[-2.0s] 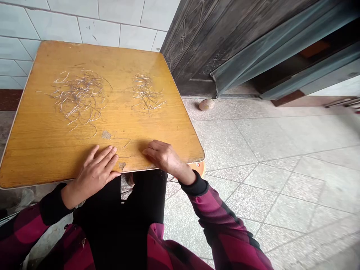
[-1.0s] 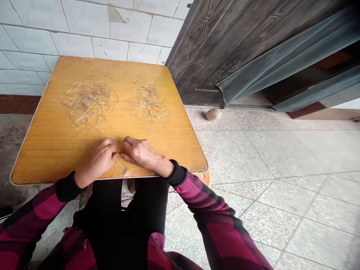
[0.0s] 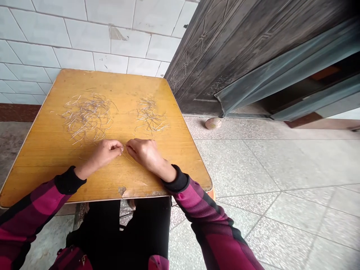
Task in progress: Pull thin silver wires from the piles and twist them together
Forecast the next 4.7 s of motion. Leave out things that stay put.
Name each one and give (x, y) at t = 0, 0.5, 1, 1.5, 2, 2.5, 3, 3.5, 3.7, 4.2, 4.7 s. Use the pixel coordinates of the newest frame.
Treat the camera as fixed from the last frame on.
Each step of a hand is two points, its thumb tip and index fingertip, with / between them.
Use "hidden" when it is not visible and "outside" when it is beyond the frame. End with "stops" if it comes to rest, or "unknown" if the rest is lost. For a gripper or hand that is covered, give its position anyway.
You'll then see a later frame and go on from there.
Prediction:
thin bent silver wire: (125, 149) (124, 149) (127, 150) (126, 148) (125, 148) (126, 149) (127, 146) (130, 145) (133, 147) (134, 150) (130, 150)
left hand: (122, 150)/(121, 153) (122, 149)/(120, 156) (126, 151)/(125, 151) (125, 151)/(121, 151) (123, 149)/(119, 150) (124, 154)/(119, 154) (121, 149)/(119, 149) (118, 151)/(116, 150) (122, 152)/(119, 152) (129, 163)/(125, 167) (123, 160)/(128, 151)
right hand: (128, 146)/(128, 149) (129, 148)/(130, 152) (130, 145)/(130, 148) (130, 147)/(129, 151) (128, 149)/(128, 151) (129, 148)/(130, 154) (131, 146)/(131, 149) (141, 144)/(137, 141) (146, 138)/(143, 137) (139, 146)/(139, 148) (134, 146)/(132, 146)

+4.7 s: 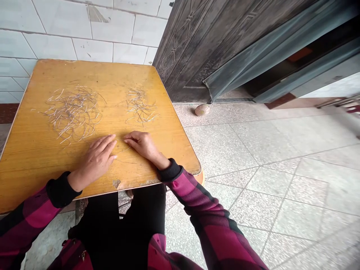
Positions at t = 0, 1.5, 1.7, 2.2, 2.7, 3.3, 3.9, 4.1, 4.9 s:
thin bent silver wire: (122, 144) (123, 147) (123, 148) (127, 151) (127, 151) (130, 149) (131, 145) (134, 143) (134, 145)
left hand: (115, 155)/(120, 145) (118, 158)/(122, 147) (118, 158)/(121, 147) (116, 154)/(120, 143) (119, 156)/(122, 151) (120, 156)/(121, 161) (122, 155)/(125, 155) (124, 152)/(125, 151) (121, 146)/(130, 150)
right hand: (125, 140)/(123, 140) (129, 160)/(124, 144) (130, 159)/(124, 144) (138, 158)/(136, 141) (139, 174)/(132, 166) (134, 143)/(135, 137) (132, 143)/(135, 144) (136, 141)/(140, 141) (137, 145)/(135, 140)

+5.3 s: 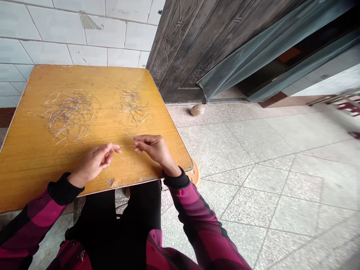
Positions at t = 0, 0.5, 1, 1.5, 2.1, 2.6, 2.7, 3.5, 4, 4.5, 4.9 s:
thin bent silver wire: (129, 145) (126, 146) (122, 148) (124, 149) (121, 150) stops
thin curved silver wire: hidden hidden hidden hidden (80, 149) (80, 149) (80, 149) (80, 149) (75, 145) (54, 133) (87, 129)
left hand: (113, 145)/(120, 150) (116, 149)/(117, 155) (114, 152)/(114, 145) (117, 157)/(118, 144) (116, 157)/(117, 143) (115, 154)/(115, 139) (112, 151)/(112, 137) (72, 157)/(73, 155) (73, 147)/(76, 151) (49, 132)/(52, 128) (85, 133)/(85, 133)
right hand: (133, 144)/(131, 140) (129, 146)/(127, 143) (127, 144)/(125, 144) (131, 162)/(132, 155) (130, 156)/(129, 154) (137, 155)/(134, 154) (142, 155)/(139, 154) (150, 157)/(148, 157) (150, 156)/(147, 156) (148, 156)/(146, 156) (130, 162)/(127, 160)

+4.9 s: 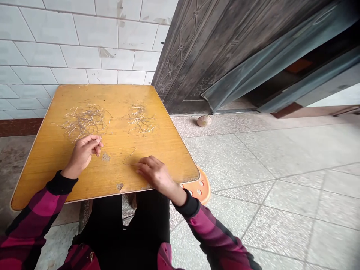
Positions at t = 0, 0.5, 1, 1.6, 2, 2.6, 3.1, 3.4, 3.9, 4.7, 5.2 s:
thin bent silver wire: (129, 156) (127, 146) (120, 140) (120, 142) (118, 150) (123, 143) (115, 153) (117, 155) (122, 159) (126, 151) (122, 151)
thin curved silver wire: (106, 137) (107, 136) (106, 145) (108, 147) (116, 152) (105, 146) (109, 153) (106, 158) (113, 159) (119, 153) (117, 151)
left hand: (100, 141)/(100, 140) (103, 145)/(102, 145) (106, 148)/(106, 148) (109, 149)/(108, 151) (118, 158)/(117, 160) (107, 147)/(105, 149) (113, 153)/(111, 159) (114, 155)/(108, 162) (112, 161)/(107, 166) (106, 150)/(105, 153) (112, 155)/(114, 156)
right hand: (138, 169)/(135, 166) (133, 149)/(125, 145) (126, 143)/(123, 140) (124, 140)/(124, 141) (120, 143)/(118, 144) (128, 153)/(124, 152) (117, 157)/(112, 150) (119, 154)/(118, 156) (129, 157)/(125, 158) (136, 150)/(137, 153) (132, 152)/(128, 150)

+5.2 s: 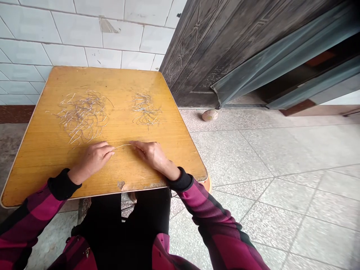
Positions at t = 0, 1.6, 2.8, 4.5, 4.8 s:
thin bent silver wire: (123, 146) (130, 140) (128, 140) (140, 141) (141, 144)
thin curved silver wire: (118, 147) (127, 141) (122, 140) (137, 141) (137, 142)
left hand: (112, 150)/(115, 151) (123, 144)/(125, 146) (113, 138)/(113, 143) (134, 142)/(135, 142) (135, 142)/(135, 142)
right hand: (135, 147)/(131, 145) (140, 144)/(135, 142) (143, 142)/(136, 139) unknown

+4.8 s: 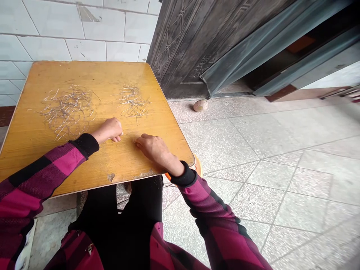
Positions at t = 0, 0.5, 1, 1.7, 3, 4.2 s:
thin bent silver wire: (129, 137) (130, 138) (122, 141) (122, 141) (126, 138) (115, 143)
thin curved silver wire: (125, 135) (126, 135) (111, 142) (111, 143) (123, 137) (117, 141)
left hand: (124, 135)/(123, 135) (123, 134)/(123, 135) (115, 141)/(118, 144) (115, 142)/(118, 143) (117, 136)/(119, 136) (119, 136)/(120, 137)
right hand: (139, 143)/(138, 145) (136, 141)/(133, 145) (123, 144)/(122, 143) (130, 141)/(129, 144) (134, 146)/(133, 141) (112, 158)/(112, 156)

